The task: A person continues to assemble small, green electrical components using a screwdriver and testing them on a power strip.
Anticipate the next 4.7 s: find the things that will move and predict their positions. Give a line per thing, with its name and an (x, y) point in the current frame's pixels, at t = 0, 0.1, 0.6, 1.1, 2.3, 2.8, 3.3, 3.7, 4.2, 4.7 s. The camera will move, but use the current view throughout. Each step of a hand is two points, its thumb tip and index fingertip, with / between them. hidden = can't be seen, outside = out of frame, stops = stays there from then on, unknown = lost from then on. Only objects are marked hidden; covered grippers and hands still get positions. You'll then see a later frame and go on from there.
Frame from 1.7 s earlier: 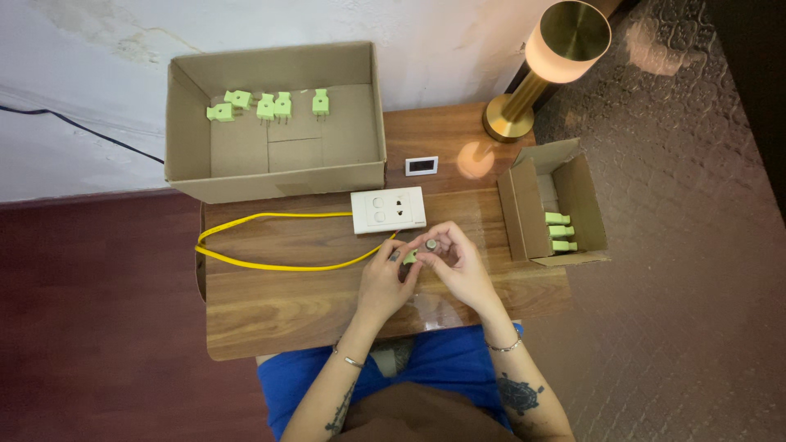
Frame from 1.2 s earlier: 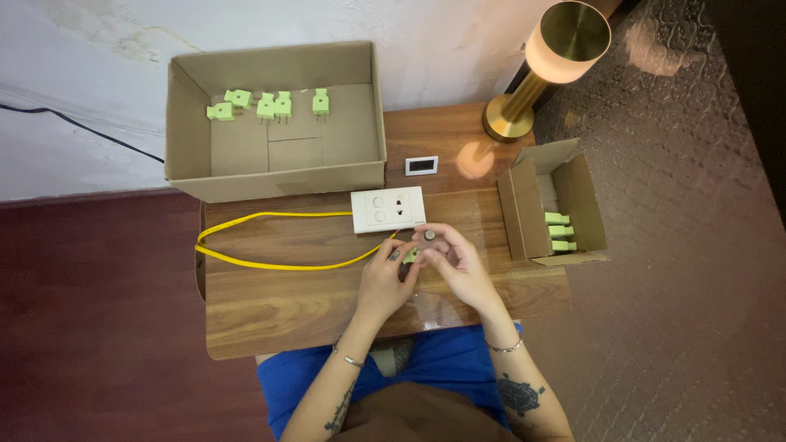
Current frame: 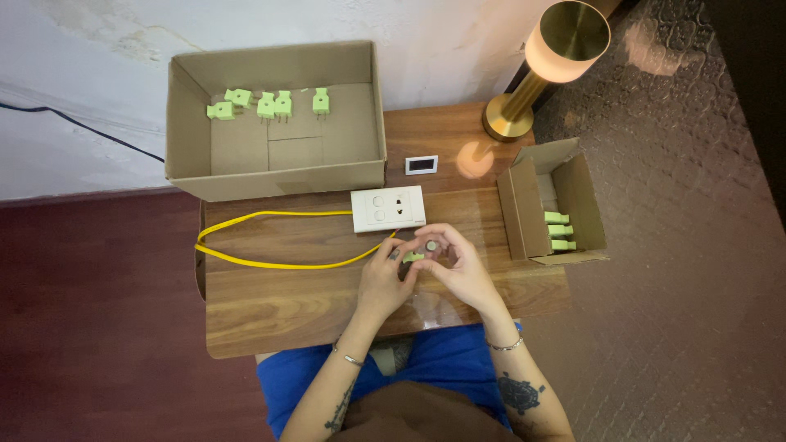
clear-handled tester screwdriver: (429, 248) (430, 248) (426, 242) (428, 249) (471, 232) (467, 227) stops
left hand: (414, 266)/(414, 246) (415, 264)/(413, 248) (415, 264)/(415, 245) (415, 262)/(414, 247) (418, 262)/(414, 242) (418, 262)/(413, 244) (419, 262)/(415, 244) (417, 265)/(416, 245) (413, 278)/(412, 257) (410, 281)/(407, 261)
right hand: (408, 264)/(414, 227) (407, 260)/(415, 234) (424, 246)/(410, 231) (411, 253)/(415, 238) (466, 242)/(478, 243) (462, 244)/(472, 243) (434, 254)/(430, 247) (439, 251)/(436, 241) (429, 263)/(426, 255) (418, 280)/(417, 257)

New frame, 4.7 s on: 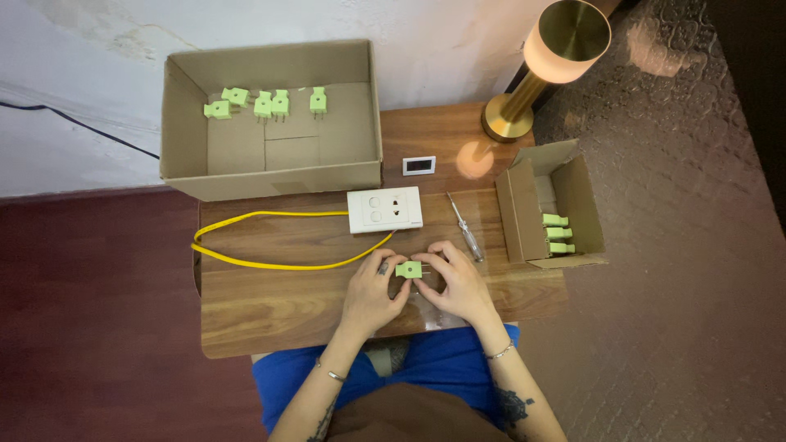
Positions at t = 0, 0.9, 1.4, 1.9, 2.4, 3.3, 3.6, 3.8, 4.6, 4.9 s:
green plug cover: (410, 268) (411, 266) (427, 245) (419, 249) stops
right hand: (413, 281)/(412, 258) (414, 280)/(413, 258) (430, 256)/(431, 235) (428, 253)/(417, 242) (427, 251)/(416, 239) (437, 264)/(431, 260) (431, 267)/(428, 263) (430, 267)/(428, 264) (444, 258)/(441, 258) (443, 257)/(440, 252)

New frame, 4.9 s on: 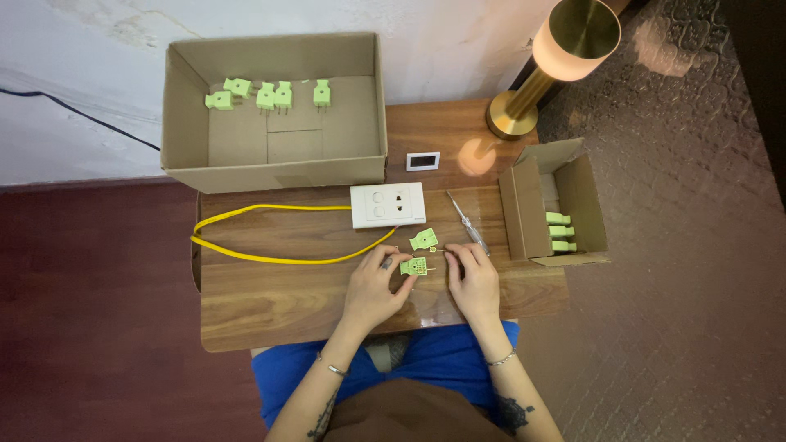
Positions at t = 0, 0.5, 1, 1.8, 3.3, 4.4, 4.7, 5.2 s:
left hand: (409, 278)/(405, 261) (409, 277)/(406, 260) (409, 277)/(405, 260) (409, 277)/(406, 260) (384, 247)/(387, 243) (378, 266)/(389, 270) (378, 267)/(384, 273) (386, 266)/(384, 273)
right hand: (446, 253)/(443, 248) (429, 273)/(427, 265) (429, 274)/(427, 269) (439, 262)/(437, 258) (417, 274)/(420, 255) stops

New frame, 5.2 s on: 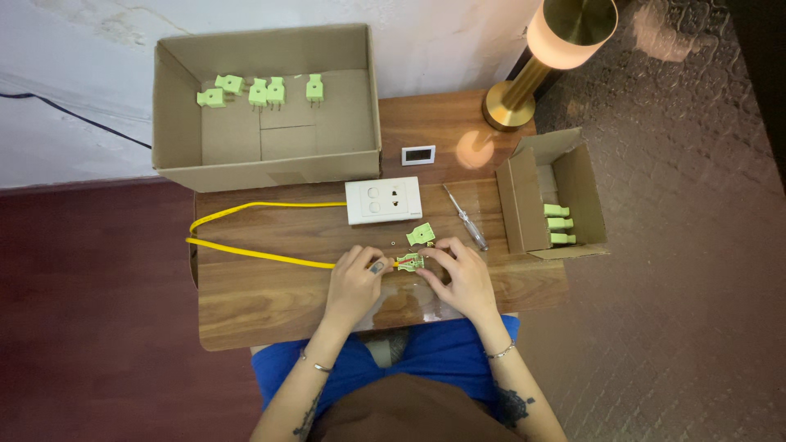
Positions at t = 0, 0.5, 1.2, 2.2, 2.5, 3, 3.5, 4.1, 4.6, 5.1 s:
right hand: (416, 269)/(417, 252) (423, 262)/(422, 251) (432, 256)/(428, 254) (422, 265)/(421, 265) (429, 265)/(421, 268) (427, 265)/(419, 267) (423, 267)/(421, 263) (438, 247)/(435, 243) (428, 256)/(425, 256) (432, 260)/(422, 261)

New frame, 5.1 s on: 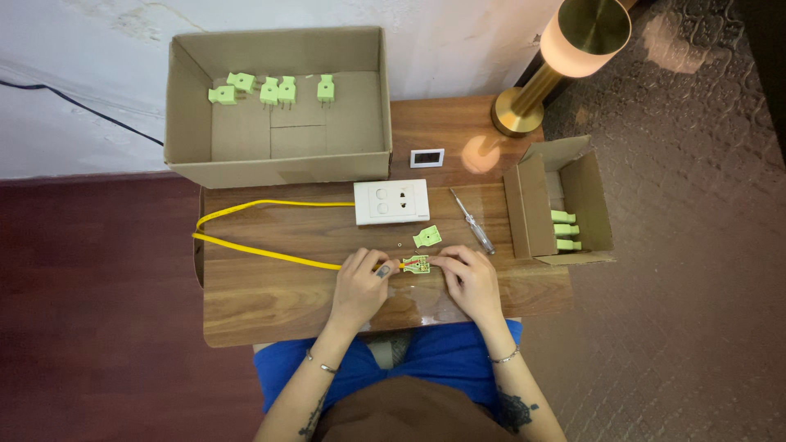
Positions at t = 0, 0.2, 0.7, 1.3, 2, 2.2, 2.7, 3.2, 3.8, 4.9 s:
green plug cover: (427, 237) (427, 237) (427, 237) (427, 237) (427, 237) (427, 237) (439, 239) (447, 239) (447, 239) (419, 263)
right hand: (438, 263)/(429, 264) (439, 262)/(429, 265) (430, 264)/(426, 261) (423, 268)/(424, 259) (421, 271)/(422, 257) (426, 265)/(427, 252) (439, 252)/(444, 240) (452, 247)/(449, 236) (442, 250)/(450, 232) (421, 269)/(418, 251)

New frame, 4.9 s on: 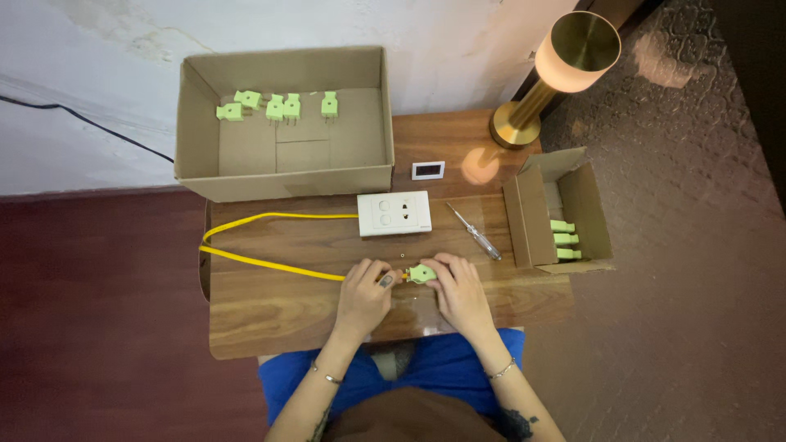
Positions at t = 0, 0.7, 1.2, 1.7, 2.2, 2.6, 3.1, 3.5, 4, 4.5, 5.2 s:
left hand: (391, 275)/(391, 281) (389, 272)/(389, 281) (393, 272)/(391, 280) (413, 282)/(407, 270) (414, 282)/(408, 275) (411, 284)/(405, 283) (406, 287)/(409, 283) (398, 268)/(405, 265) (399, 256)/(398, 254) (399, 259)/(397, 255) (414, 281)/(411, 278)
right hand: (423, 279)/(421, 261) (419, 283)/(416, 263) (417, 284)/(416, 265) (417, 285)/(418, 268) (422, 282)/(423, 268) (424, 288)/(426, 284) (421, 284)/(422, 270) stops

